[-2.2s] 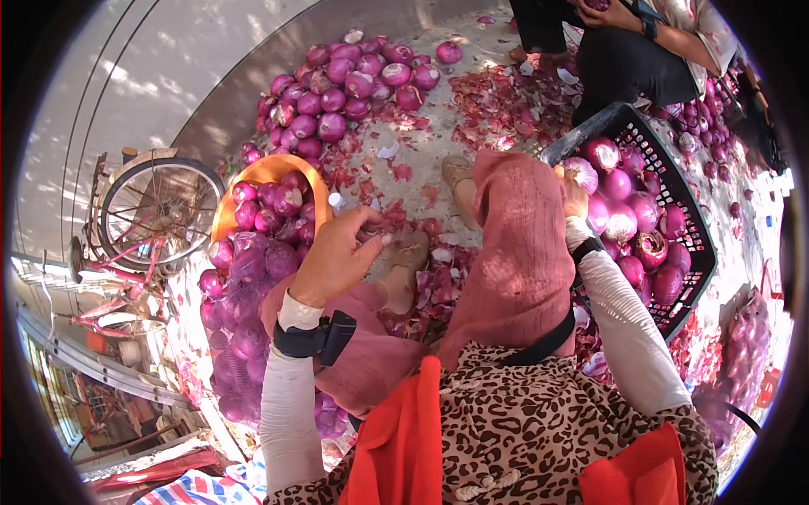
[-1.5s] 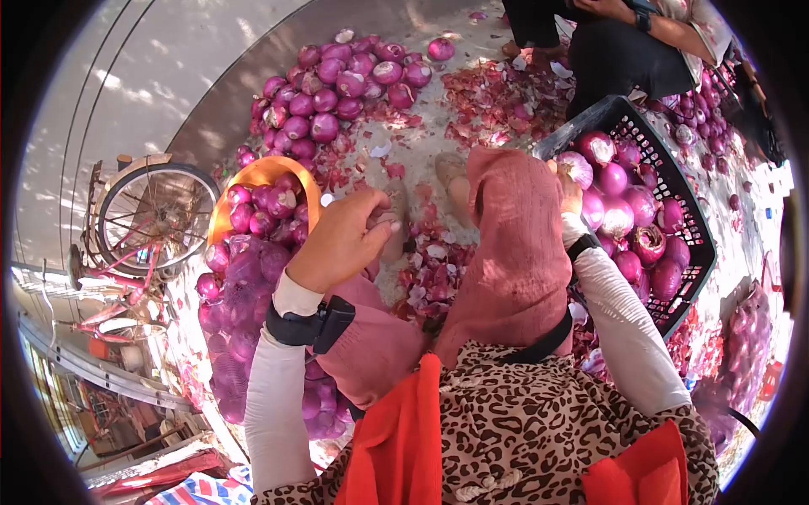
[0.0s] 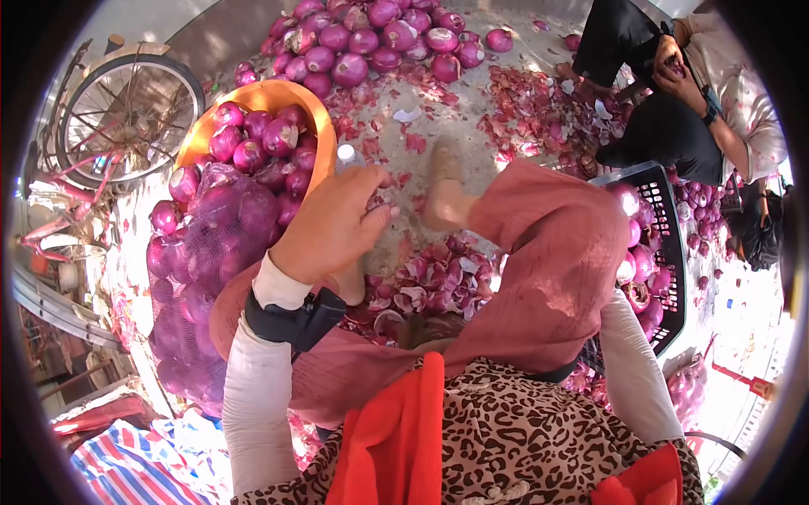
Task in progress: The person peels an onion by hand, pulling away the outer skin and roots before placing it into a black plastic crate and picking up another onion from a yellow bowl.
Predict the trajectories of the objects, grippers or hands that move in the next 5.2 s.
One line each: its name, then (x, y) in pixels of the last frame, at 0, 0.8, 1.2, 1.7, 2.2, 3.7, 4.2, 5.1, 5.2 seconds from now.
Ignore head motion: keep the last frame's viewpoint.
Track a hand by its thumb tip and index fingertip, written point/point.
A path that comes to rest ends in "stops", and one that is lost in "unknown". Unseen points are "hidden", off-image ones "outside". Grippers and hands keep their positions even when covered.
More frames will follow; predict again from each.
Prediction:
black plastic crate: (642, 259) (632, 262) (631, 262) (633, 262) (627, 265) (627, 265) (627, 269) stops
left hand: (387, 213)/(383, 186) (383, 223)/(380, 209) (395, 216)/(396, 196) (393, 218)/(395, 198) (368, 225)/(377, 200) (375, 231)/(376, 205) (374, 227)/(372, 207) (386, 228)/(383, 204) (383, 230)/(381, 206)
right hand: (570, 207)/(580, 200) (584, 216)/(588, 210) (585, 217)/(589, 211) (582, 223)/(588, 214) (535, 324)/(546, 315) (627, 299)/(627, 286) (614, 288)/(618, 282) stops

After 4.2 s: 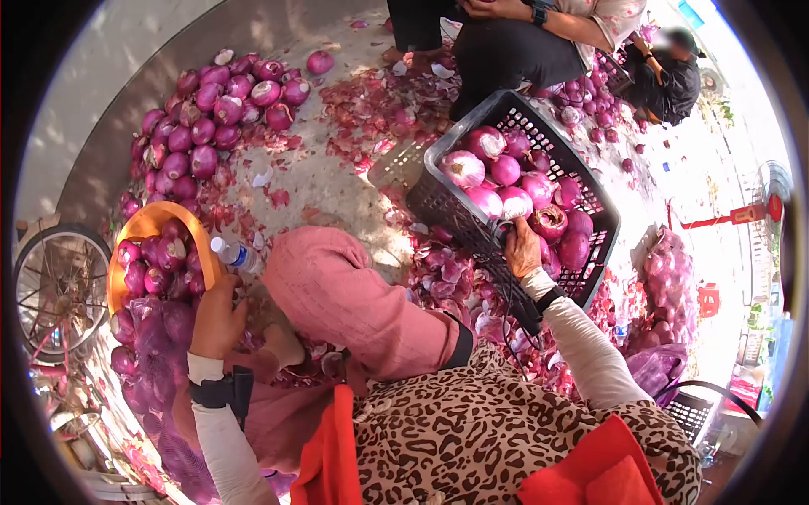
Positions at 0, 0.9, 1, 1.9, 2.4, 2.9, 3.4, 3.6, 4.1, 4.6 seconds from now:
black plastic crate: (517, 205) (521, 205) (521, 205) (523, 203) (517, 201) (519, 182) stops
left hand: (246, 302)/(239, 286) (252, 299)/(242, 281) (252, 301)/(242, 283) (261, 292)/(250, 272) (248, 298)/(237, 274) (252, 309)/(240, 291) (238, 270)/(228, 254) (228, 276)/(222, 267) (221, 273)/(215, 263) (229, 285)/(222, 273)
right hand: (510, 231)/(512, 222) (508, 228)/(513, 219) (508, 229)/(514, 220) (508, 230)/(514, 218) (507, 235)/(505, 217) (445, 277)/(443, 266) (383, 208)/(382, 206) (318, 185)/(318, 182) (200, 232)/(196, 225) (179, 266)/(163, 252)

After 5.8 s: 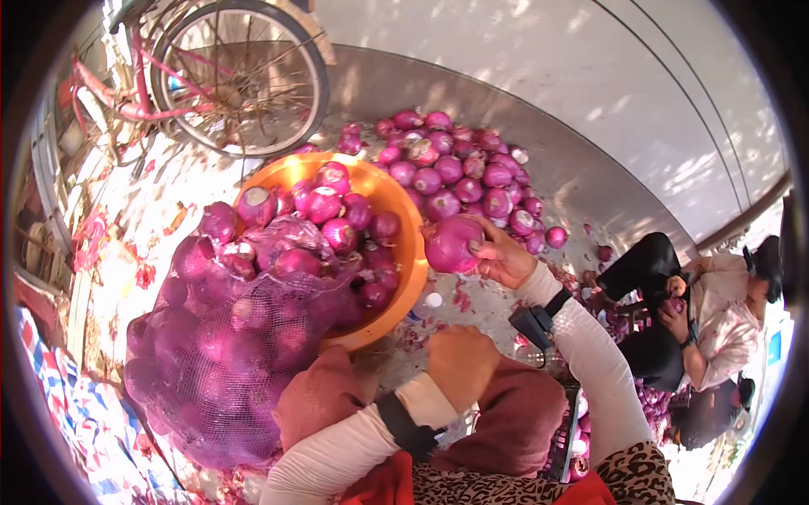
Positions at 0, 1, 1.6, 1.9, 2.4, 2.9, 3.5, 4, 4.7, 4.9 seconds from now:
large red onion: (454, 245) (528, 308) (514, 318) (517, 323) (516, 311) (509, 306) (511, 308) (509, 305) (511, 306) (517, 312)
left hand: (480, 361)/(471, 351) (557, 345)/(525, 282) (519, 288)/(537, 298) (520, 292)/(540, 308) (502, 280)/(542, 305) (499, 278)/(529, 294) (502, 280)/(535, 298) (504, 281)/(530, 295) (519, 289)/(528, 290) (547, 320)/(523, 284)
right hand: (473, 242)/(458, 218) (538, 372)/(563, 275) (567, 334)/(564, 298) (569, 342)/(570, 310) (542, 356)/(575, 314) (540, 348)/(560, 332) (540, 354)/(558, 343) (540, 347)/(556, 337) (538, 346)/(546, 339) (532, 360)/(535, 351)

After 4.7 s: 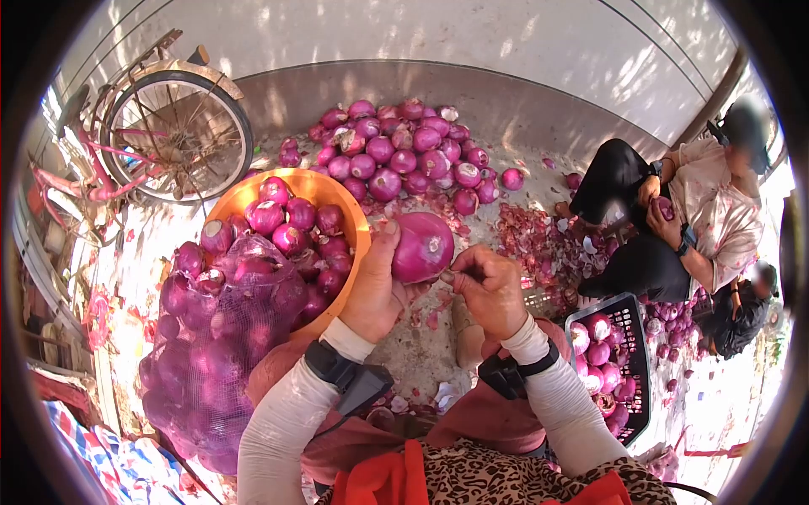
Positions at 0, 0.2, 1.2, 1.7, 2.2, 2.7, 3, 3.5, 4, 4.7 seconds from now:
large red onion: (420, 247) (422, 250) (460, 262) (445, 265) (431, 269) (423, 263) (419, 253) (414, 257) (403, 251) (407, 259)
left hand: (385, 223)/(417, 225) (423, 244)/(403, 220) (454, 268)/(438, 230) (393, 236)/(449, 243) (399, 235)/(437, 242) (414, 240)/(417, 235) (431, 251)/(392, 219) (409, 237)/(402, 230) (410, 240)/(382, 222) (389, 226)/(410, 230)
right hand: (451, 277)/(456, 268) (451, 294)/(452, 284) (485, 262)/(473, 229) (475, 265)/(461, 229) (450, 281)/(472, 254) (458, 261)/(463, 269) (461, 257)/(461, 265) (453, 264)/(456, 266) (446, 262)/(451, 265) (441, 296)/(451, 281)

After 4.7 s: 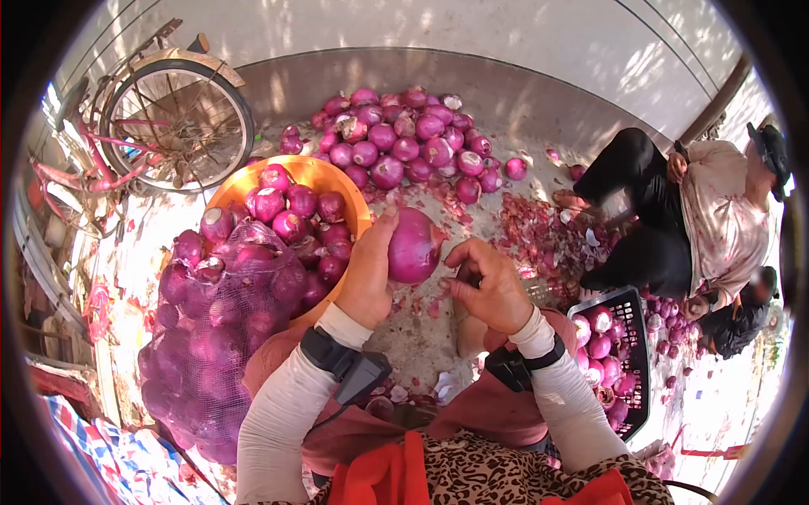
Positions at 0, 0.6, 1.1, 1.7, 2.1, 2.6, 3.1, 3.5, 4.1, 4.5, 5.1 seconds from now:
large red onion: (408, 245) (426, 259) (418, 250) (418, 255) (421, 253) (418, 249) (418, 242) (428, 233) (416, 231) (406, 241) (412, 251)
left hand: (390, 211)/(412, 216) (414, 224)/(436, 231) (408, 221)/(424, 221) (430, 242)/(407, 218) (403, 220)/(425, 218) (394, 215)/(423, 218) (411, 223)/(405, 210) (454, 268)/(396, 199) (444, 259)/(377, 198) (405, 227)/(397, 216) (403, 223)/(414, 227)
right hand: (443, 283)/(453, 268) (466, 251)/(460, 252) (471, 244)/(463, 245) (459, 271)/(455, 273) (466, 250)/(459, 256) (454, 262)/(456, 257) (459, 251)/(460, 250) (474, 237)/(472, 238) (467, 230)/(462, 239) (439, 255)/(443, 249) (460, 253)/(454, 232)

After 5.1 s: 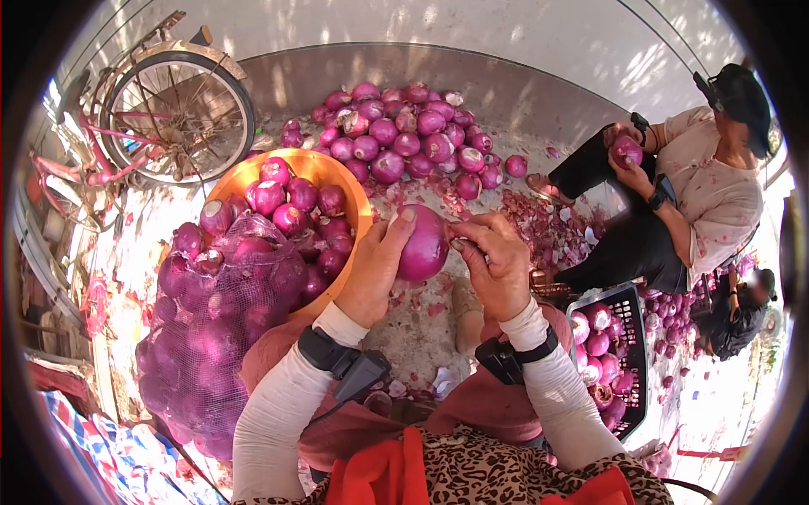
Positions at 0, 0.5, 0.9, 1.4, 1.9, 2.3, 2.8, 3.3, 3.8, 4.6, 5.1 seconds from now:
large red onion: (416, 242) (417, 249) (415, 242) (416, 242) (410, 229) (427, 241) (438, 219) (462, 216) (473, 214) (480, 217) (483, 223)
left hand: (407, 213)/(417, 219) (426, 228)/(414, 227) (422, 225)/(409, 221) (424, 227)/(405, 215) (381, 197)/(410, 204) (409, 208)/(433, 215) (454, 238)/(411, 181) (485, 241)/(437, 178) (490, 231)/(444, 179) (454, 186)/(478, 191) (460, 195)/(477, 196)
right hand: (463, 245)/(458, 224) (460, 254)/(462, 245) (456, 254)/(459, 242) (457, 255)/(458, 249) (455, 254)/(459, 241) (457, 242)/(465, 237) (482, 235)/(480, 226) (501, 232)/(500, 221) (517, 219)/(512, 222) (515, 229)/(511, 233) (517, 229)/(520, 220)

